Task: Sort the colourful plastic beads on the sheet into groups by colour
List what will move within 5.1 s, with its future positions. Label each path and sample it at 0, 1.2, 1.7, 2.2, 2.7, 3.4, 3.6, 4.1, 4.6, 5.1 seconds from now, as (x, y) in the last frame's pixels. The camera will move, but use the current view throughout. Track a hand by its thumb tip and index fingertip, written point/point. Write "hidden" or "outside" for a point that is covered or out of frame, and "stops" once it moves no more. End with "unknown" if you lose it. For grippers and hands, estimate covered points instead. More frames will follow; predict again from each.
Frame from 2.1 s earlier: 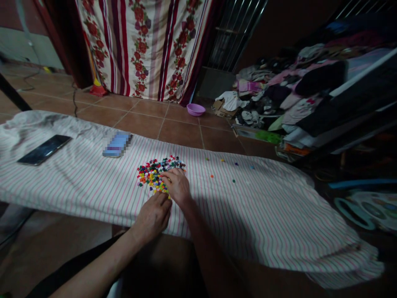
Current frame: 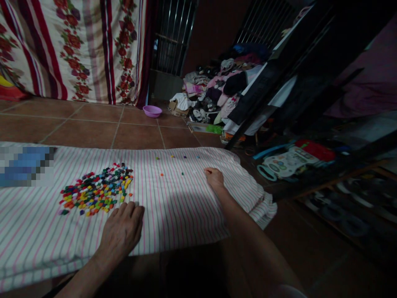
lime green bead: hidden hidden hidden (124, 194) (120, 199) (136, 194) (148, 186) (173, 181) (164, 192) (164, 194)
left hand: (139, 216)/(141, 213) (136, 218)/(139, 216) (125, 232)/(129, 228) (114, 235)/(119, 232) (115, 231)/(120, 230) (131, 221)/(131, 226) (135, 219)/(134, 224) (140, 217)/(138, 221) stops
right hand: (206, 172)/(203, 172) (204, 171)/(201, 166) (138, 194)/(134, 191) (129, 198)/(123, 197) (125, 200)/(119, 201) (141, 196)/(135, 196) (153, 190)/(146, 188) (175, 185)/(171, 183) (169, 195)/(164, 194) (168, 196)/(165, 196)

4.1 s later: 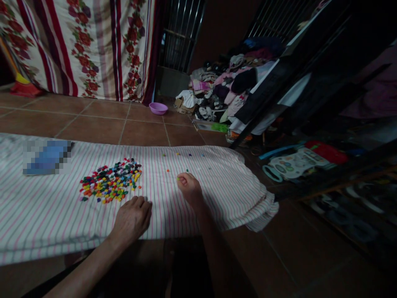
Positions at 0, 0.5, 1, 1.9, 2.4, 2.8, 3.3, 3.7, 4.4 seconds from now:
lime green bead: (179, 177) (170, 187) (170, 189) hidden hidden (170, 188) stops
left hand: (149, 207)/(147, 211) (148, 208)/(147, 211) (148, 207)/(147, 210) (147, 209)/(147, 211) (141, 211)/(142, 213) (132, 212)/(133, 215) (123, 212)/(124, 215) (124, 210)/(124, 214) (125, 205)/(124, 209)
right hand: (180, 181)/(177, 179) (175, 190)/(170, 188) (174, 190)/(171, 190) (172, 187)/(171, 186) (153, 185)/(151, 186) (139, 181)/(137, 182) (138, 178)/(134, 177) (137, 179)/(134, 178) (135, 177)/(130, 176)

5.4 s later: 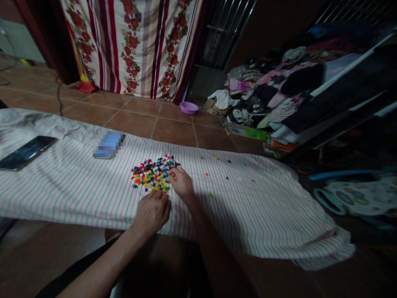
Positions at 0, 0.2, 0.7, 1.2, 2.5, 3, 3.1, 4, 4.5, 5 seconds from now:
cream bead: hidden hidden hidden (155, 171) (233, 197) (229, 195) (229, 195) (231, 196) stops
left hand: (168, 200)/(166, 205) (168, 200)/(166, 204) (165, 202)/(163, 205) (166, 201)/(164, 205) (181, 202)/(173, 206) (181, 202)/(173, 206) (181, 202)/(173, 206) (178, 201)/(173, 205) (176, 203)/(174, 206) (160, 198)/(157, 181)
right hand: (172, 176)/(167, 175) (162, 173)/(159, 172) (156, 172)/(154, 173) (155, 170)/(155, 172) (235, 202)/(232, 201) (233, 200)/(229, 200) (233, 201)/(229, 200) (235, 198)/(230, 196) (206, 185)/(200, 183) (160, 179)/(154, 178)

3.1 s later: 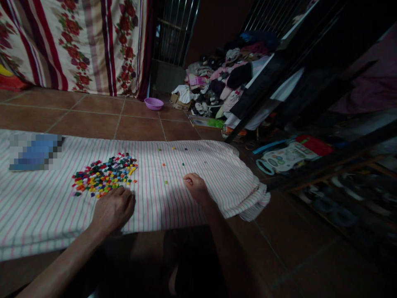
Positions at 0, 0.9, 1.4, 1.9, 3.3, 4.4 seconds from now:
left hand: (133, 196)/(128, 201) (131, 195)/(129, 200) (129, 198)/(128, 202) (109, 197)/(105, 181) (90, 191)/(92, 178) (91, 191)/(93, 180)
right hand: (188, 182)/(185, 182) (189, 180)/(186, 178) (160, 173)/(156, 173) (112, 178)/(105, 178) (114, 174)/(110, 174) (105, 174)/(105, 175)

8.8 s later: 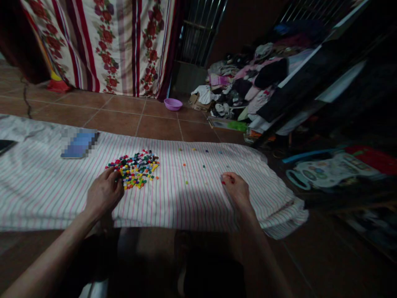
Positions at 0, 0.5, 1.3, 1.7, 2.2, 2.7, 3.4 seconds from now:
right hand: (226, 177)/(222, 177) (174, 169)/(170, 168) (148, 163)/(144, 163) (146, 161)/(142, 161) (128, 163)/(122, 162) (127, 163)/(125, 163) (138, 160)/(134, 159)

